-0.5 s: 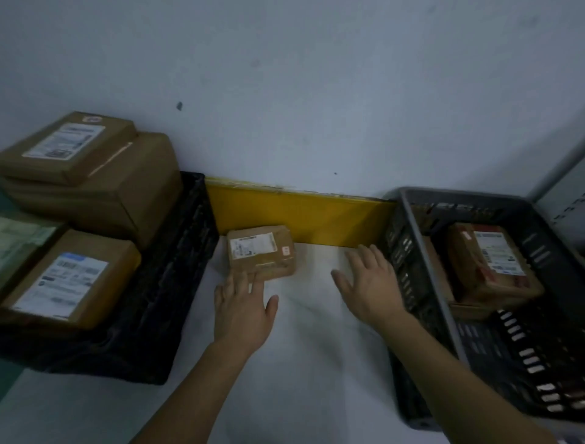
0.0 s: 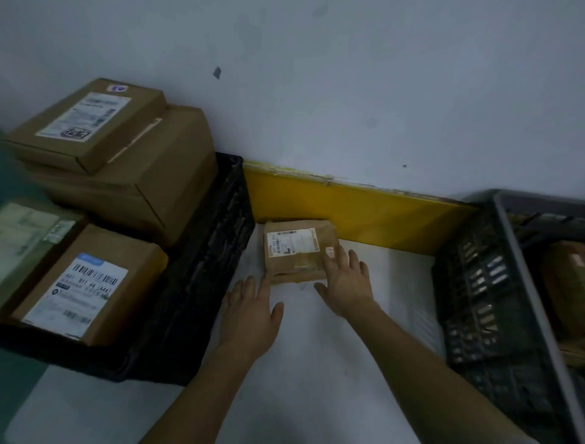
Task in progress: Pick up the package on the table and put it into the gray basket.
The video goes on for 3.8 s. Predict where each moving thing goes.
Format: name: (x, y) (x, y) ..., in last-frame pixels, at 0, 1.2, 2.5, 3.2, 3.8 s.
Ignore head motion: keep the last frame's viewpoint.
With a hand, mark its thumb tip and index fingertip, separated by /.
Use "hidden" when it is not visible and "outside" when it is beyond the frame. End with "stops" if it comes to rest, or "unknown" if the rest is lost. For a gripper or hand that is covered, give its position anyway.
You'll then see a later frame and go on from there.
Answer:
small brown cardboard package with white label: (300, 250) (323, 269) outside (510, 272) (515, 273)
left hand: (280, 300)/(264, 273) (304, 292)/(310, 285) (553, 362)/(510, 296) (561, 370)/(521, 298) (565, 371)/(517, 298)
right hand: (312, 283)/(325, 248) (343, 282)/(349, 280) outside (546, 291)/(548, 279) (513, 296)/(550, 277)

